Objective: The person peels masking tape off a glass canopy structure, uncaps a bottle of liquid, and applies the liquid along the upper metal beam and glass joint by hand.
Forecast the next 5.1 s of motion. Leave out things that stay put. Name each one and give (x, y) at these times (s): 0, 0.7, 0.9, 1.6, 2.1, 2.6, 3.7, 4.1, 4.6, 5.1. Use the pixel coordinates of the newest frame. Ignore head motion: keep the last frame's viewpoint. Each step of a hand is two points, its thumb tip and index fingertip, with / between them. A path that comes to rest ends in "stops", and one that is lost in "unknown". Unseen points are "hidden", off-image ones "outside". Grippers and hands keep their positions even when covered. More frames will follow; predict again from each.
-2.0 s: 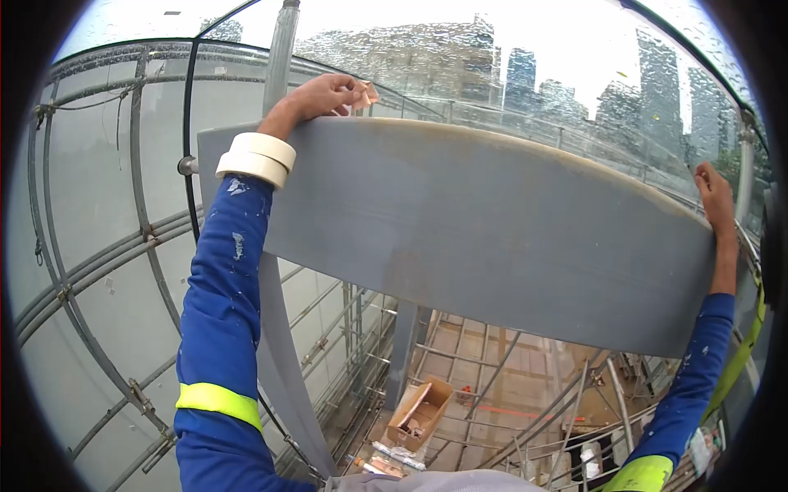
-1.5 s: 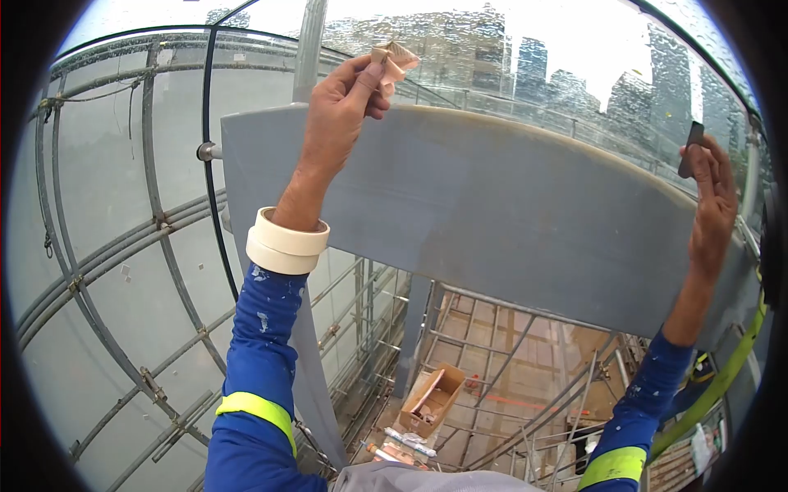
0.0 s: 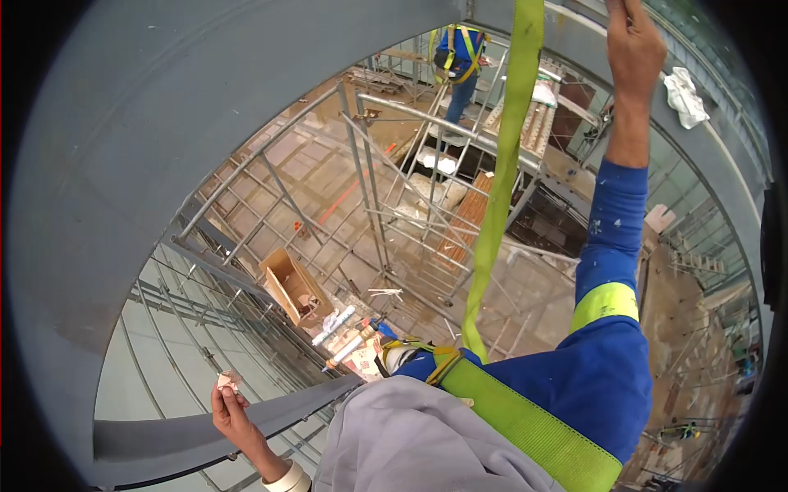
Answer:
crumpled paper scrap: (228, 383) (357, 404) (354, 391) hidden hidden hidden hidden hidden hidden hidden
left hand: (223, 387)/(222, 376) (351, 404)/(350, 404) (348, 391)/(347, 392) (300, 317)/(300, 322) (204, 366)/(199, 357) unknown
right hand: outside (598, 10)/(604, 12) (601, 10)/(607, 12) (603, 13)/(612, 13) (615, 7)/(614, 4) unknown

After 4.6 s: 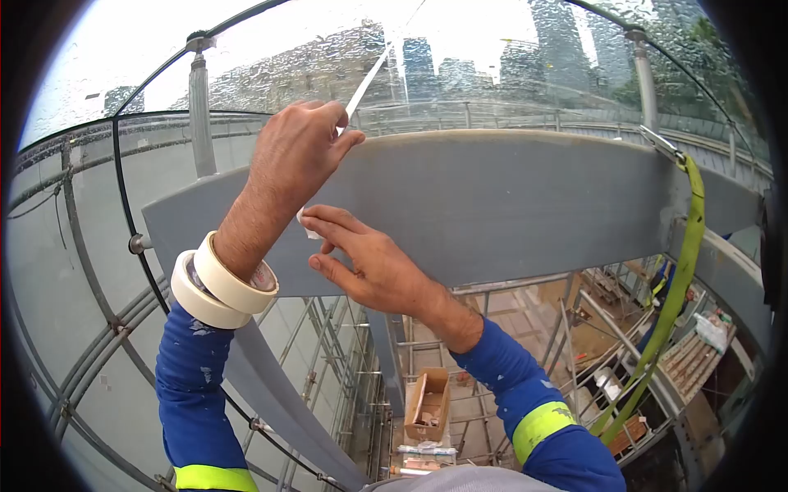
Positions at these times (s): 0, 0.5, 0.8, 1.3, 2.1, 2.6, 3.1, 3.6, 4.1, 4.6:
strip of white masking tape: (364, 86) (252, 179) (230, 199) (231, 204) (222, 254) (229, 271) (241, 353) (316, 478) (351, 446) (380, 445)
left hand: (355, 135)/(335, 129) (229, 247)/(224, 245) (210, 301)/(206, 300) (218, 358)/(214, 353) (229, 427)/(226, 427) (215, 444)/(209, 441) (182, 445)/(176, 441) (265, 465)/(260, 459) (341, 443)/(339, 436) (339, 453)/(332, 444)
right hand: (317, 261)/(308, 219) (276, 326)/(254, 312) (298, 90)/(299, 83) (294, 29)/(292, 38) (245, 96)/(249, 94) (246, 112)/(249, 110) (172, 247)/(185, 244) (333, 450)/(333, 448) (354, 439)/(345, 433) (391, 434)/(391, 430)

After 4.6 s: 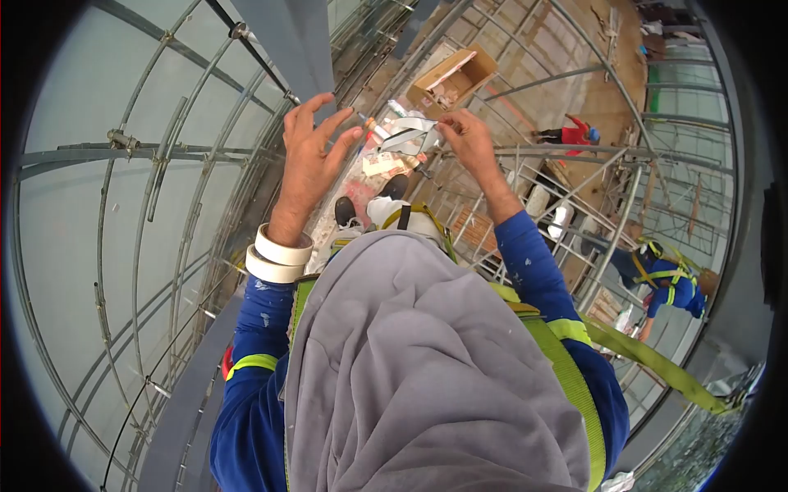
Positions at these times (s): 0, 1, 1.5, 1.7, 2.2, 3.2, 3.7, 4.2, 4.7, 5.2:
strip of white masking tape: (410, 133) (478, 64) hidden hidden hidden hidden hidden hidden hidden hidden
printed paper slip: (383, 164) (383, 164) (383, 164) (383, 164) (383, 164) (384, 168) (377, 169) (409, 141) (502, 160) (549, 189)
left hand: (358, 137)/(353, 115) (292, 237)/(286, 241) (323, 212)/(315, 205) (345, 199)/(337, 193) (360, 188)/(351, 185) (355, 168)/(354, 170) (349, 164)/(370, 168) (408, 128)/(426, 134) (497, 172)/(509, 155) (564, 199)/(572, 189)
right hand: (436, 128)/(438, 122) (496, 59)/(501, 61) (430, 130)/(431, 130) (397, 197)/(397, 197) (389, 164)/(390, 165) (385, 160)/(386, 161) (378, 161)/(376, 154) (423, 139)/(425, 132) (544, 163)/(529, 166) (575, 199)/(567, 197)

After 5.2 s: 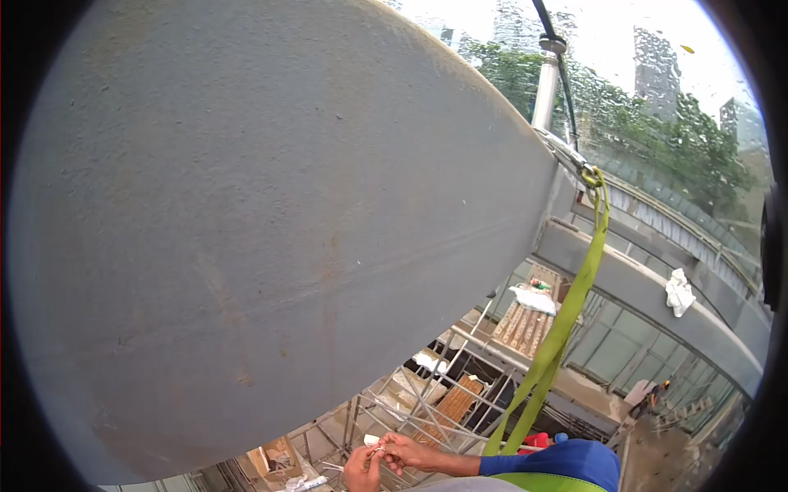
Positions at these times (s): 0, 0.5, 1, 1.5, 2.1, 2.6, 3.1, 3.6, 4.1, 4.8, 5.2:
printed paper slip: (374, 445) (359, 435) (343, 425) (350, 438) (385, 440) outside hidden hidden hidden hidden hidden
left hand: (379, 452)/(372, 442) (344, 422)/(339, 424) (343, 418)/(341, 415) (339, 431)/(340, 434) (369, 440)/(377, 432) outside unknown
right hand: (380, 446)/(379, 448) (356, 434)/(348, 417) (349, 422)/(345, 415) (355, 441)/(346, 431) (383, 448)/(380, 442) outside outside outside outside/(398, 491) outside (493, 487)/(497, 487)

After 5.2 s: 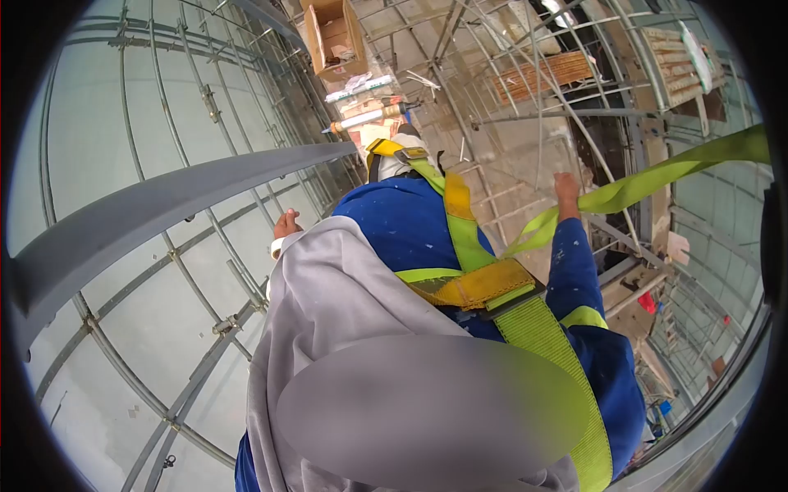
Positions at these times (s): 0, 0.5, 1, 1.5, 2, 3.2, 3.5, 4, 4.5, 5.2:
green and white plastic bottle: hidden hidden hidden (366, 95) (366, 95) (333, 113) (362, 102) (332, 21) (388, 49) (372, 136)
black bottle cap: hidden hidden hidden hidden hidden (247, 137) (259, 124) hidden hidden hidden
left hand: (291, 207)/(298, 213) (334, 161)/(333, 167) (342, 176)/(347, 176) (332, 182)/(335, 181) (338, 184)/(342, 182) (298, 153)/(269, 138) (308, 131)/(289, 118) (319, 76)/(212, 38) (343, 132)/(398, 61) (324, 195)/(405, 123)
right hand: (553, 173)/(557, 177) (424, 131)/(425, 132) (395, 100)/(395, 100) (396, 98)/(398, 97) (367, 88)/(372, 85) (236, 145)/(249, 136) (230, 125)/(251, 118) outside outside (120, 311)/(104, 192)

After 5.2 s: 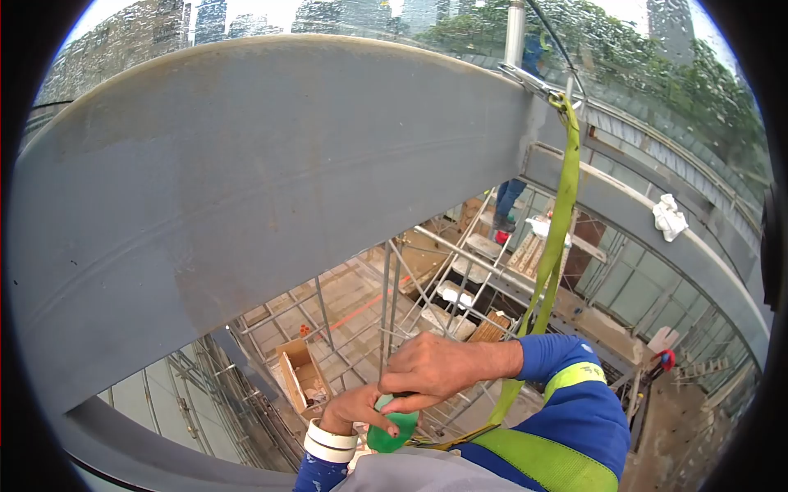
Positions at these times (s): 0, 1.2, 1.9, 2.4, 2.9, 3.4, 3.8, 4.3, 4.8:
green and white plastic bottle: (392, 424) (407, 396) (421, 418) (426, 396) (434, 340) (363, 398) (348, 437) (356, 480) (371, 485)
black bottle cap: hidden (425, 372) (438, 352) hidden hidden hidden hidden (331, 478) (343, 481)
left hand: (395, 432)/(415, 400) (429, 402)/(415, 371) (433, 432)/(436, 400) (452, 400)/(449, 366) (451, 334)/(442, 305) (376, 390)/(362, 375) (349, 437)/(330, 428) (355, 479)/(335, 478) (359, 480)/(343, 480)
right hand: (389, 411)/(396, 388) (438, 381)/(423, 368) (448, 359)/(431, 345) (443, 355)/(430, 347) (472, 298)/(462, 286) (444, 368)/(439, 355) (409, 392)/(400, 380) (378, 428)/(376, 422) (375, 439)/(377, 438)

